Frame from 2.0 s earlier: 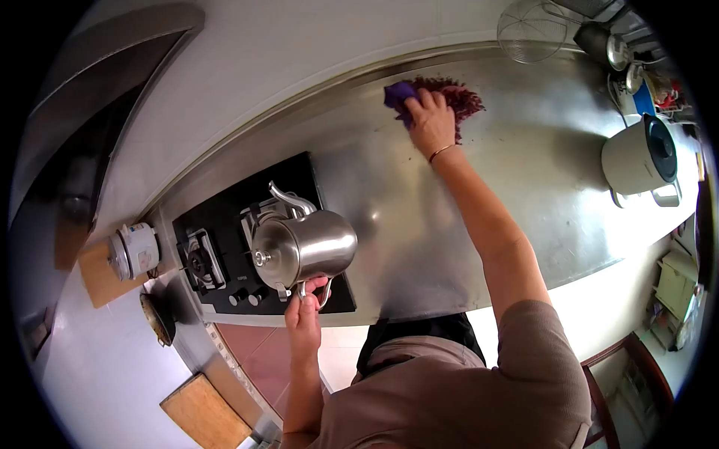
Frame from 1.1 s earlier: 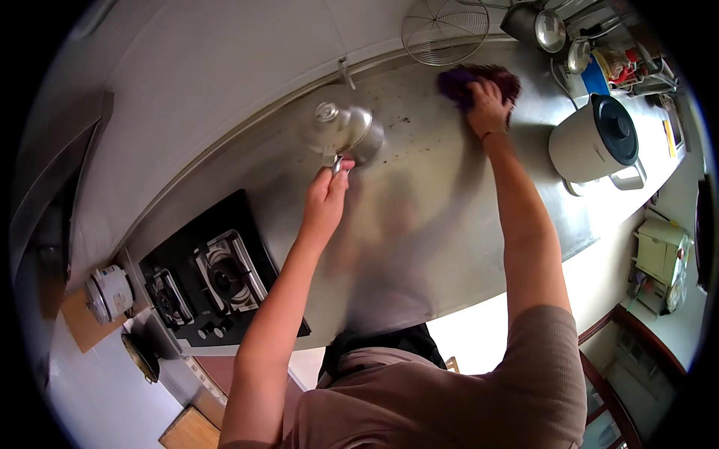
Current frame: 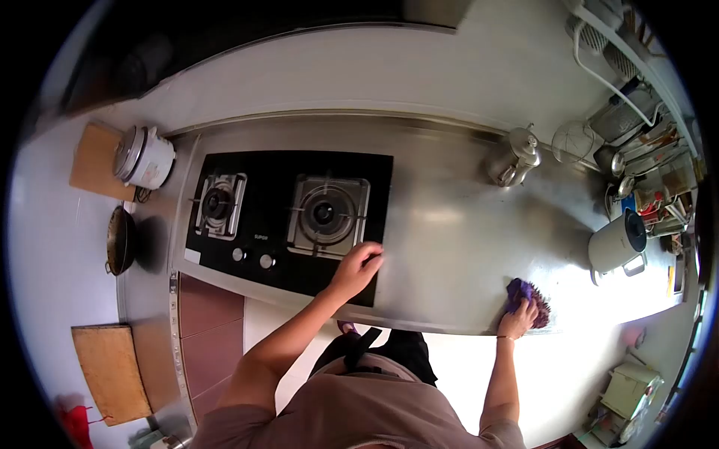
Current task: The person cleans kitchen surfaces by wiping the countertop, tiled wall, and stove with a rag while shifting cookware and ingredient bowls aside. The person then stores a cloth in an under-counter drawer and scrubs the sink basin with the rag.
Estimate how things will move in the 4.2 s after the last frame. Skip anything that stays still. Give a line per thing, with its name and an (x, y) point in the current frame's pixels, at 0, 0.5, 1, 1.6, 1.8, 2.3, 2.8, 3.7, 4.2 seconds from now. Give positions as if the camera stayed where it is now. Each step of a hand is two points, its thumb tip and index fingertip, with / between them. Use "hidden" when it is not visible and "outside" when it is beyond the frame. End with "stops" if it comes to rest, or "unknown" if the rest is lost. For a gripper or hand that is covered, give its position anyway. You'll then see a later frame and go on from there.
purple and maroon shaggy rag: (527, 302) (442, 318) (380, 142) (249, 71) (199, 87) (230, 113) (377, 105) (179, 91) (212, 122)
left hand: (381, 260)/(380, 251) (238, 345)/(241, 342) (242, 349)/(244, 354) (239, 349)/(242, 355) (209, 324)/(215, 328) (213, 330)/(218, 334) (222, 316)/(227, 321) (209, 326)/(214, 331) (218, 337)/(222, 340)
right hand: (519, 308)/(524, 300) (448, 322)/(449, 318) (386, 139)/(397, 119) (246, 58)/(246, 52) (196, 77)/(195, 74) (231, 113)/(234, 108) (384, 87)/(378, 85) (176, 81)/(173, 79) (209, 108)/(210, 108)

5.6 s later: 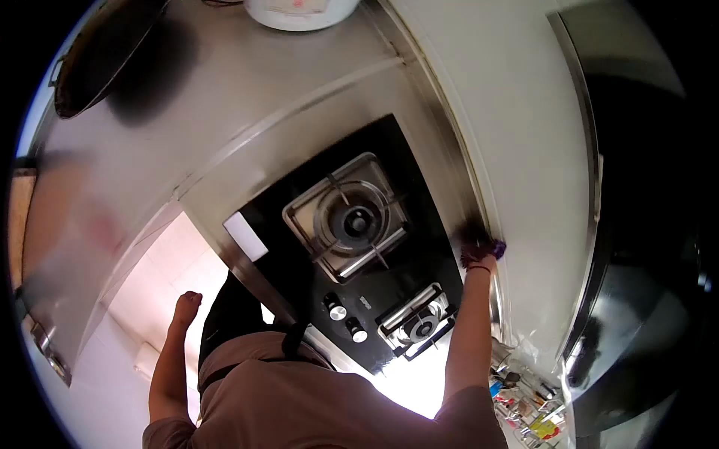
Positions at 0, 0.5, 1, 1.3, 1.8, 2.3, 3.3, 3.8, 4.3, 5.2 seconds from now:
purple and maroon shaggy rag: (482, 250) (379, 87) (205, 158) (228, 109) (110, 181) (155, 109) (166, 97) (183, 51) (69, 195) (101, 80)
left hand: (199, 296)/(198, 299) (161, 292)/(166, 295) (175, 327)/(179, 329) (140, 323)/(145, 322) (44, 209)/(52, 208) unknown
right hand: (492, 245)/(483, 238) (387, 82)/(390, 78) (204, 176)/(197, 164) (231, 128)/(222, 113) (107, 199)/(105, 191) (159, 118)/(177, 89) (154, 134)/(167, 103) (180, 68)/(185, 47) (70, 216)/(66, 205) (104, 89)/(104, 87)

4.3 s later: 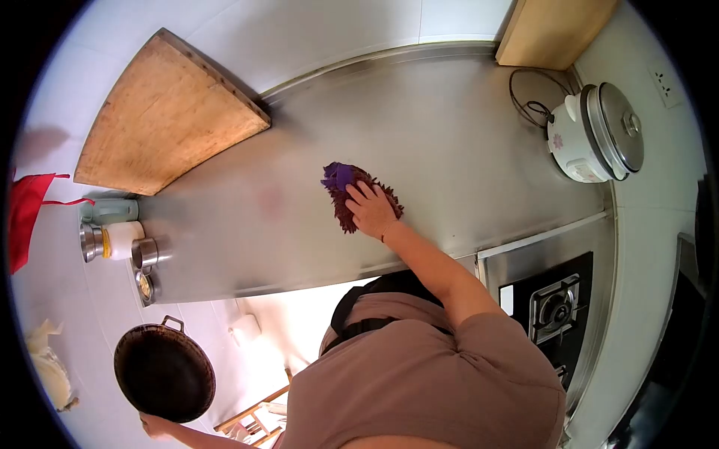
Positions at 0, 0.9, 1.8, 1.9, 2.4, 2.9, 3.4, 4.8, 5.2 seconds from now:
purple and maroon shaggy rag: (359, 195) (435, 120) (474, 67) (441, 64) (327, 73) (433, 42) (311, 39) outside (364, 33)
blackened two-handled wok: (165, 374) (183, 348) (199, 327) (204, 327) (201, 311) (202, 305) (204, 308) (223, 305) (235, 304)
left hand: (137, 412)/(144, 414) (161, 406)/(156, 410) (140, 390)/(148, 388) (143, 384)/(153, 384) (147, 367)/(161, 370) (153, 364)/(167, 366) (150, 367)/(163, 370) (168, 355)/(177, 354) (182, 349)/(190, 348)
right hand: (354, 215)/(349, 201) (442, 134)/(438, 130) (466, 73)/(471, 69) (436, 71)/(441, 67) (325, 73)/(323, 70) (441, 37)/(447, 33) (318, 34)/(321, 24) outside (365, 26)/(362, 15)

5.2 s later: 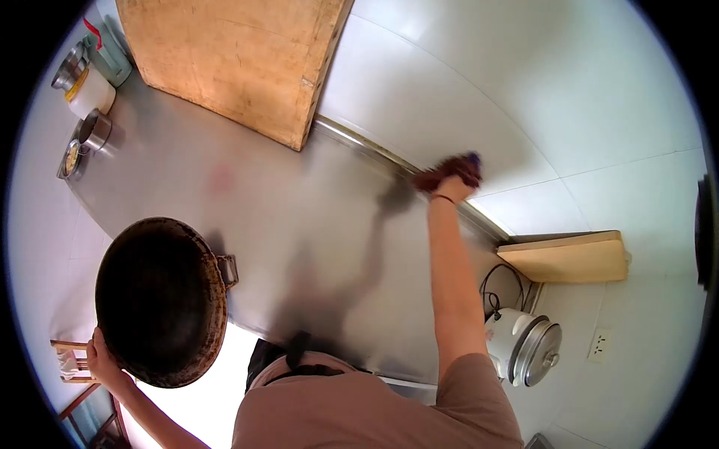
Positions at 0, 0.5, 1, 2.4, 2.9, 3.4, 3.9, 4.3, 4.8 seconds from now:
purple and maroon shaggy rag: (452, 173) (347, 116) (485, 237) (368, 204) (397, 235) (463, 259) (458, 315) (451, 355) (394, 355)
blackened two-handled wok: (161, 302) (153, 312) (165, 282) (169, 270) (347, 263) (407, 259) (389, 235) (367, 229) (369, 215)
left hand: (94, 328)/(101, 329) (81, 354)/(82, 348) (60, 332)/(64, 325) (37, 306)/(34, 288) (125, 200)/(134, 186) (328, 185)/(324, 193) (289, 154)/(287, 158) (286, 143)/(285, 150) (243, 190)/(248, 185)
right hand: (459, 169)/(467, 159) (361, 117)/(368, 113) (495, 238)/(505, 237) (359, 220)/(363, 207) (400, 257)/(402, 244) (454, 278)/(463, 266) (445, 335)/(455, 323) (439, 371)/(451, 362) (381, 370)/(393, 363)

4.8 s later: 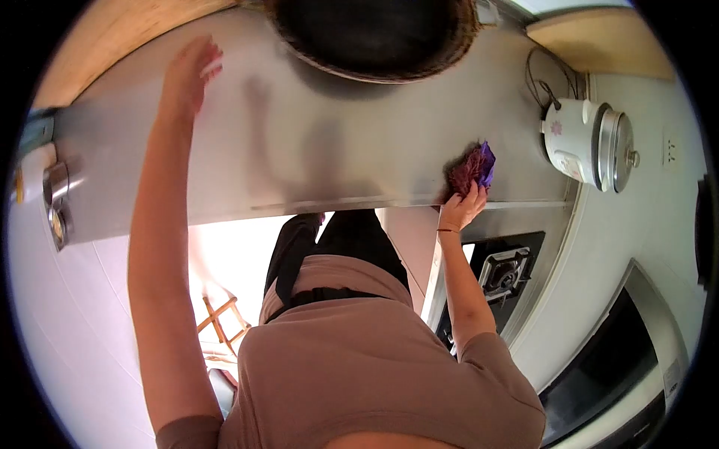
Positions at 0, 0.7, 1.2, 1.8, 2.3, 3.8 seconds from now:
purple and maroon shaggy rag: (471, 171) (251, 173) (113, 240) (334, 103) (169, 98) (96, 97)
left hand: (203, 36)/(210, 37) (250, 358)/(253, 357) (246, 351)/(249, 347) (190, 303)/(195, 302) (186, 322)/(190, 321) (58, 206)/(62, 206)
right hand: (462, 195)/(473, 181) (266, 209)/(252, 182) (123, 239)/(115, 229) (332, 117)/(339, 98) (170, 122)/(173, 101) (97, 109)/(98, 96)

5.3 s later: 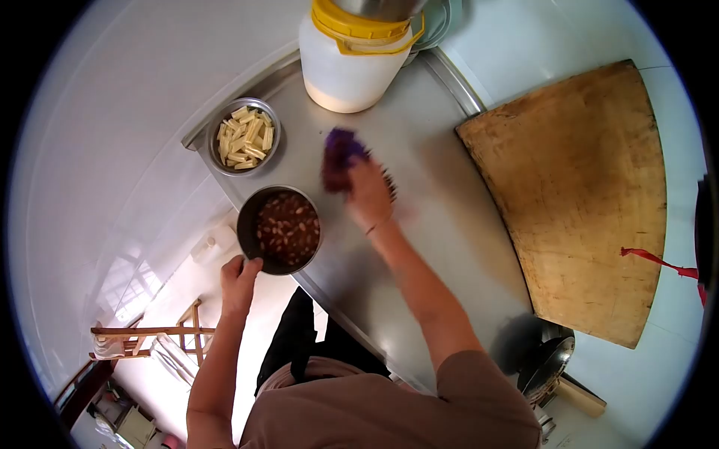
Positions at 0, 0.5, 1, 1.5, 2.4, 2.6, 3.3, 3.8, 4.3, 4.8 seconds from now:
purple and maroon shaggy rag: (351, 164) (412, 105) (354, 142) (311, 135) (340, 249) (439, 202) (490, 255) (479, 236) (455, 333) (342, 269)
steel mug of soaking beans: (280, 230) (224, 270) (215, 269) (197, 273) (353, 179) (381, 169) (392, 156) (389, 155) (396, 155) (396, 155)
left hand: (255, 261)/(252, 275) (209, 303)/(212, 313) (198, 300)/(204, 309) (184, 306)/(190, 311) (313, 209)/(308, 219) (349, 192)/(335, 205) (372, 174)/(358, 184) (373, 171)/(359, 179) (294, 216)/(293, 209) (203, 218)/(212, 217)
right hand: (354, 187)/(351, 170) (409, 98)/(413, 85) (352, 157)/(358, 143) (314, 158)/(315, 143) (349, 266)/(344, 256) (438, 227)/(444, 214) (470, 272)/(483, 261) (474, 255)/(481, 244) (438, 347)/(456, 339) (327, 292)/(340, 271)

